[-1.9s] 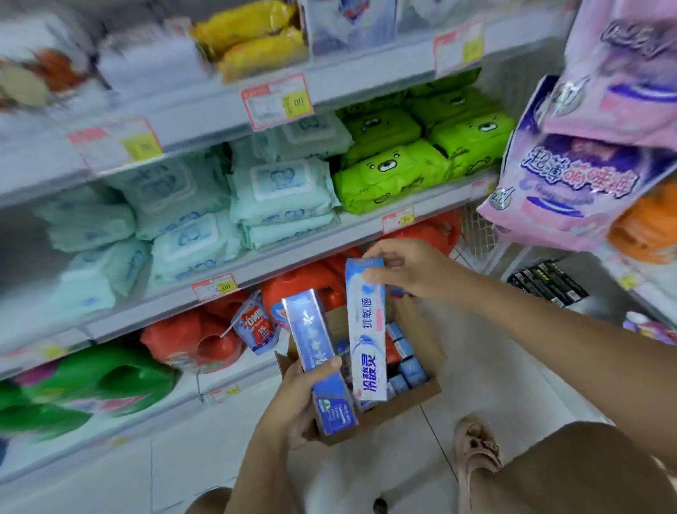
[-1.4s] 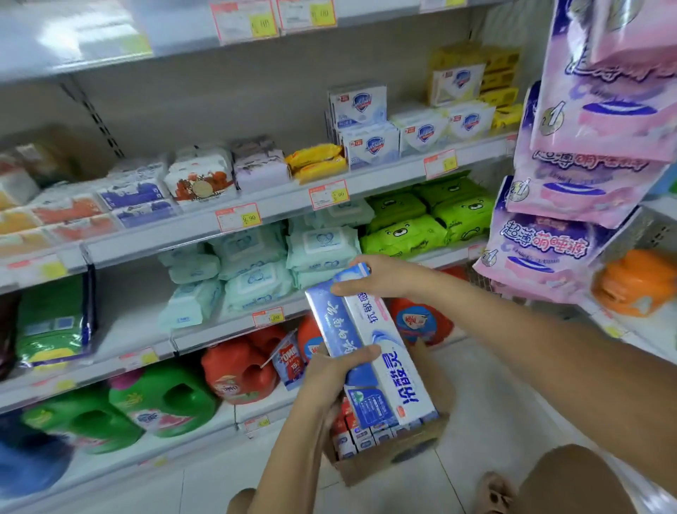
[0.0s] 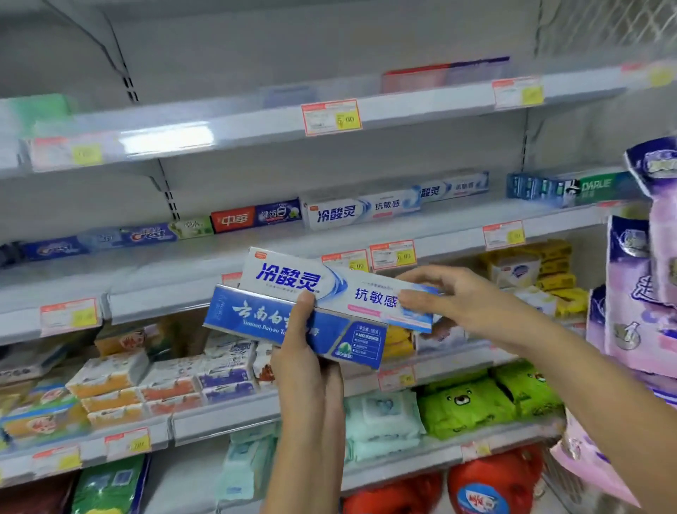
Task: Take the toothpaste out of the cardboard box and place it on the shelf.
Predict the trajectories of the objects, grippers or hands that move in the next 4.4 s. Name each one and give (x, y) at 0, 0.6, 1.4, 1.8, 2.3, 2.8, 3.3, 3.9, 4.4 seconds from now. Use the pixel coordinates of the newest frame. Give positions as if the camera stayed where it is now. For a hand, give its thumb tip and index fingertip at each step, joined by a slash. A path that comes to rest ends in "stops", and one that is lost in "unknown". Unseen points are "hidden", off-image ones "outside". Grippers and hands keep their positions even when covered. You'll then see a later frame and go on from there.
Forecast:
dark blue toothpaste box: (296, 326) (345, 233) (388, 212) (388, 213) (376, 212) (50, 258) outside outside outside
white and light blue Lengsuanling toothpaste box: (341, 290) (412, 182) (467, 186) (458, 189) (469, 156) hidden hidden hidden hidden
left hand: (314, 293)/(308, 287) (349, 209)/(349, 217) (385, 193)/(385, 207) (386, 194)/(388, 205) (368, 191)/(372, 203) (29, 252)/(46, 252) outside outside outside
right hand: (396, 301)/(386, 288) (453, 192)/(451, 184) (494, 190)/(489, 182) (487, 174)/(477, 173) (431, 168)/(433, 176) (103, 269)/(112, 265) outside outside outside

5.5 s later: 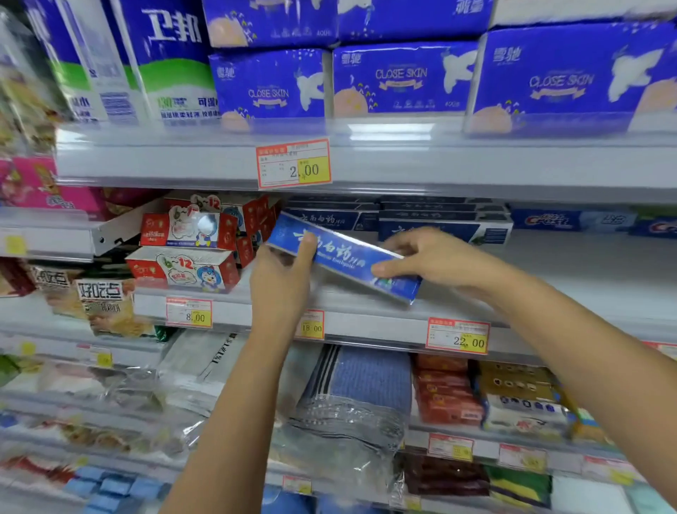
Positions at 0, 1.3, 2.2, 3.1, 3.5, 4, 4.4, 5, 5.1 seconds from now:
dark blue toothpaste box: (344, 258) (329, 226) hidden hidden hidden hidden hidden hidden hidden
left hand: (308, 237)/(292, 244) (294, 275)/(289, 268) outside outside outside outside outside outside outside
right hand: (368, 271)/(369, 263) (361, 232)/(352, 223) outside outside outside outside outside outside outside

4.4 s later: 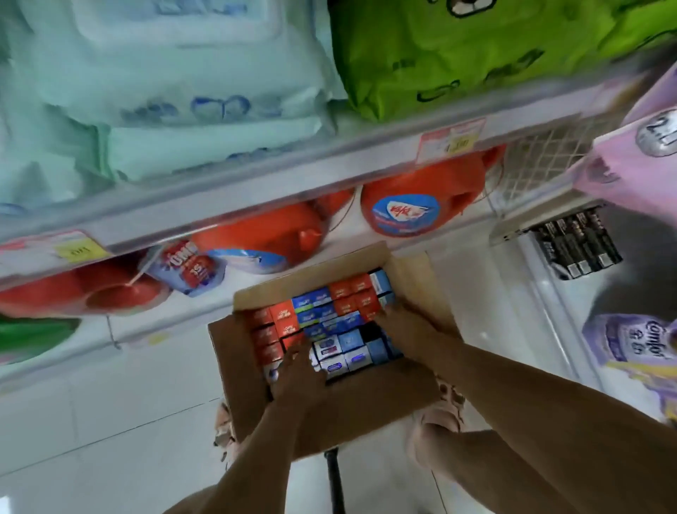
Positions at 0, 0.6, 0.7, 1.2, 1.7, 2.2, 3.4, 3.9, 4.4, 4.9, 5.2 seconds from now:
bunch of white and light blue Lengsuanling toothpaste boxes: hidden hidden hidden hidden hidden (389, 351) outside hidden hidden hidden hidden
left hand: (323, 370)/(306, 336) (317, 383)/(305, 350) (318, 383)/(306, 348) (320, 385)/(305, 346) (320, 383)/(305, 351) (354, 362)/(353, 361) outside/(457, 485) unknown
right hand: (392, 334)/(377, 308) (392, 338)/(366, 319) (390, 339)/(364, 321) (388, 340)/(363, 318) (389, 338)/(366, 316) (398, 353)/(374, 313) outside unknown

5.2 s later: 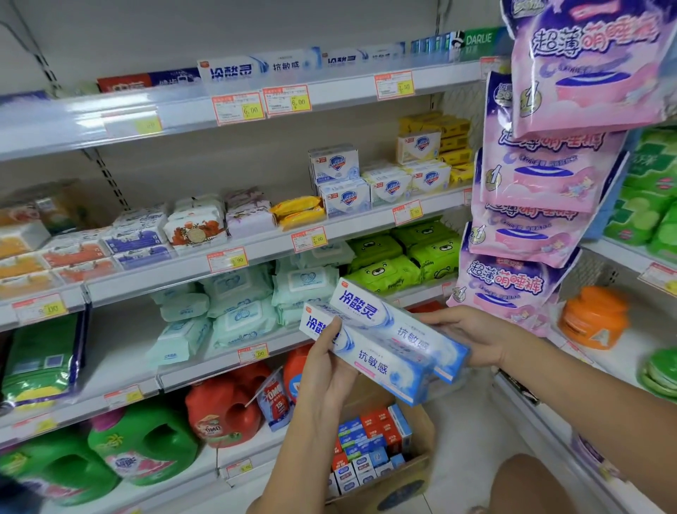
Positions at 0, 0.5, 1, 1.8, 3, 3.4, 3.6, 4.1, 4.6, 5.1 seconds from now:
bunch of white and light blue Lengsuanling toothpaste boxes: (383, 341) (349, 316) (312, 212) (352, 17) (374, 51) (368, 62) (368, 65) (368, 57) stops
left hand: (350, 318)/(354, 307) (336, 283)/(339, 276) (215, 163)/(263, 160) outside/(293, 4) (297, 65)/(271, 47) (295, 66)/(270, 54) (294, 72)/(266, 57) (234, 79)/(214, 73) (244, 75)/(226, 77) (312, 56)/(301, 73)
right hand: (413, 328)/(388, 330) (346, 326)/(349, 311) (315, 240)/(310, 177) (379, 26)/outside (390, 43)/(384, 27) (386, 60)/(378, 44) (389, 63)/(382, 41) (358, 63)/(342, 37) (362, 62)/(351, 41) (372, 57)/(365, 50)

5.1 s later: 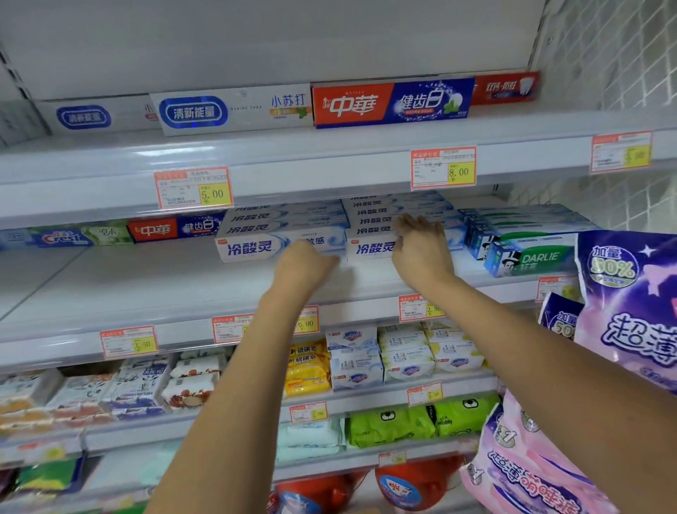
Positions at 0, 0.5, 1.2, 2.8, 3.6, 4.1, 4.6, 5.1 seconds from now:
left hand: (333, 254)/(319, 264) (375, 271)/(358, 258) (357, 444)/(336, 474) outside outside outside outside outside
right hand: (406, 244)/(401, 225) (408, 241)/(405, 221) (391, 430)/(412, 440) outside outside outside outside outside

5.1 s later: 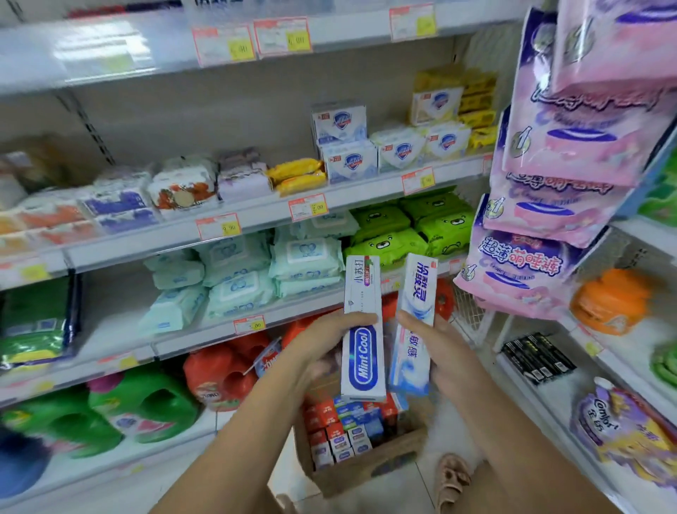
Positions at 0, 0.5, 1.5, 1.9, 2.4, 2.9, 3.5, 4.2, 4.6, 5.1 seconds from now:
white Mint Cool toothpaste box: (363, 329) (320, 323) (360, 108) outside outside outside outside outside outside outside
white and light blue Lengsuanling toothpaste box: (415, 324) (422, 308) (471, 100) outside outside outside outside stops
left hand: (379, 324)/(380, 324) (302, 283)/(330, 297) (349, 101)/(352, 84) outside outside outside outside outside outside outside
right hand: (391, 317)/(390, 303) (406, 296)/(387, 292) (445, 83)/(432, 67) outside outside outside outside outside outside outside

